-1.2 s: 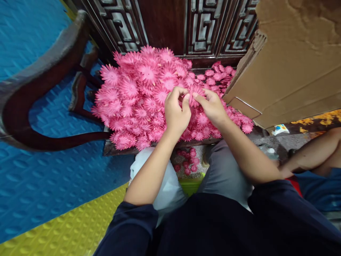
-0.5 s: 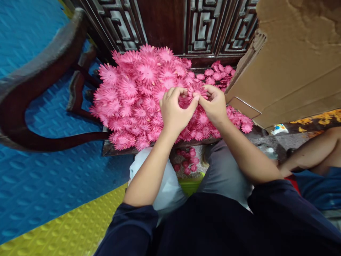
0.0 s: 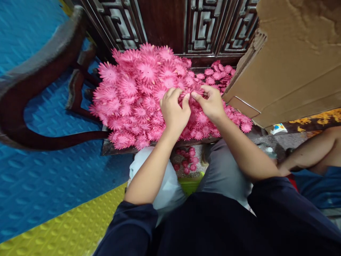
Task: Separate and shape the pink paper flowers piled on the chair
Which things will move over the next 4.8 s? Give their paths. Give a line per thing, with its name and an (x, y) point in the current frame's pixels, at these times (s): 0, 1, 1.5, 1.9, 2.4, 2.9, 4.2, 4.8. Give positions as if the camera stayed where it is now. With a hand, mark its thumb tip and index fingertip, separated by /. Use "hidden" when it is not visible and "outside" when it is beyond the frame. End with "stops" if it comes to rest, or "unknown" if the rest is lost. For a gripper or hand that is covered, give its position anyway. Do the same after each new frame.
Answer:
pink paper flower stack: (190, 93) (207, 87) (192, 94) (191, 94) (193, 94) (195, 95) (196, 95) (196, 91)
left hand: (191, 93)/(186, 98) (191, 88)/(185, 90) (189, 92)/(187, 93) (186, 94)/(188, 94) (188, 97)/(190, 95) (195, 97)/(193, 94) (193, 94)/(191, 99) (192, 87)/(189, 90)
right hand: (189, 92)/(197, 98) (208, 88)/(208, 90) (200, 100)/(197, 97) (200, 85)/(195, 99) (193, 93)/(193, 93) (197, 94)/(196, 93) (197, 90)/(196, 91) (199, 89)/(198, 89)

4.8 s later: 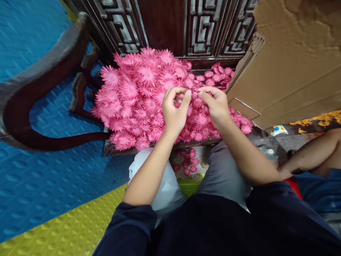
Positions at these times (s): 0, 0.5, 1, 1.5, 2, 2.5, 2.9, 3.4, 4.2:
left hand: (191, 90)/(188, 93) (186, 93)/(185, 93) (186, 97)/(186, 95) (195, 96)/(190, 96) (191, 92)/(188, 97) (195, 94)/(190, 93) (194, 94)/(189, 98) (193, 95)/(192, 95) (182, 91)/(177, 88)
right hand: (198, 92)/(197, 92) (202, 87)/(199, 88) (199, 94)/(199, 78) (198, 93)/(198, 95) (199, 92)/(198, 93) (198, 93)/(198, 94) (195, 95)/(196, 98) (195, 94)/(197, 98) (200, 83)/(202, 87)

